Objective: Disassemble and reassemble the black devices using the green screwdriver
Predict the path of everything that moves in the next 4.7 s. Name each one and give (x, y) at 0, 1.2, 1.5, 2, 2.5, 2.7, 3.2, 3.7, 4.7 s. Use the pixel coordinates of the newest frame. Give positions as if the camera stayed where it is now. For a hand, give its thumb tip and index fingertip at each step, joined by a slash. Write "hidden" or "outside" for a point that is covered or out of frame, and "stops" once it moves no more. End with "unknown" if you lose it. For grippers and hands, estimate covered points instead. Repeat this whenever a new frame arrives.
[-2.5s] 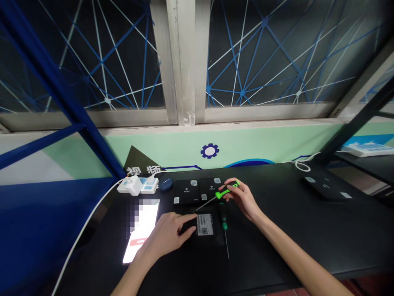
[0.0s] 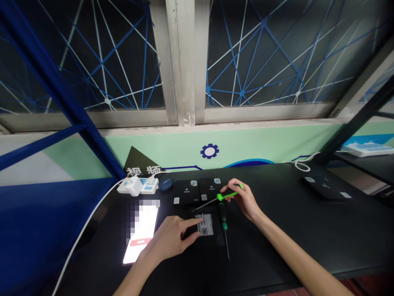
bright green and black screwdriver: (220, 197) (220, 198) (220, 198) (222, 197) (221, 198) (221, 198) (220, 198) (225, 197) (238, 194)
left hand: (197, 232)/(202, 219) (192, 221)/(196, 215) (192, 220)/(196, 215) (190, 219)/(195, 215) (191, 219)/(195, 215) (191, 220)/(195, 215) (191, 220)/(195, 214) (192, 220)/(195, 214) (193, 222)/(194, 208)
right hand: (229, 184)/(230, 188) (229, 184)/(231, 189) (229, 184)/(231, 190) (231, 183)/(232, 188) (230, 183)/(231, 189) (230, 183)/(231, 189) (230, 183)/(231, 189) (233, 181)/(234, 188) (245, 174)/(247, 184)

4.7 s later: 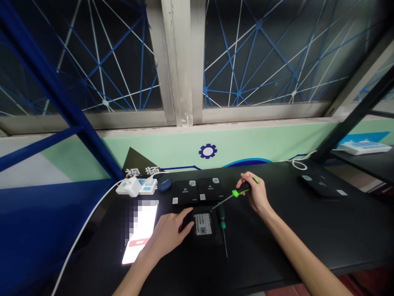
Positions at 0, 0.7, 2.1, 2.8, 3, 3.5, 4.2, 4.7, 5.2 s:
bright green and black screwdriver: (235, 193) (234, 195) (225, 203) (229, 205) (228, 204) (229, 205) (231, 203) (227, 199) (222, 198)
left hand: (192, 221)/(192, 208) (192, 221)/(192, 208) (193, 222)/(191, 205) (192, 221)/(188, 206) (192, 221)/(188, 206) (192, 222)/(188, 206) (192, 222)/(183, 215) (192, 226)/(187, 214) (190, 226)/(190, 211)
right hand: (242, 173)/(244, 183) (241, 174)/(244, 185) (231, 180)/(233, 191) (233, 181)/(236, 191) (232, 181)/(235, 191) (232, 181)/(236, 191) (235, 179)/(238, 189) (234, 177)/(235, 188) (233, 179)/(232, 191)

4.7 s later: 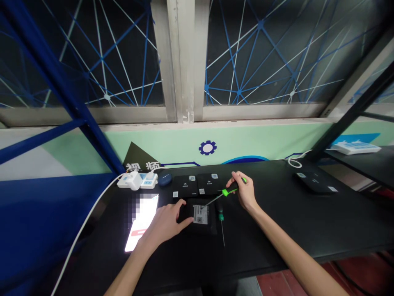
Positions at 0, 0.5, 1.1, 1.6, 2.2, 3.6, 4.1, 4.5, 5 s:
bright green and black screwdriver: (225, 192) (221, 191) (221, 192) (214, 188) (211, 187) (206, 187) stops
left hand: (192, 217)/(187, 207) (190, 217)/(190, 204) (190, 213)/(185, 206) (188, 209)/(185, 202) stops
right hand: (233, 172)/(234, 183) (231, 174)/(230, 185) (228, 173)/(229, 184) (212, 169)/(218, 179) (206, 168)/(213, 176) (203, 194)/(201, 186) (206, 191)/(204, 184) (209, 189)/(203, 185) (207, 194)/(206, 188)

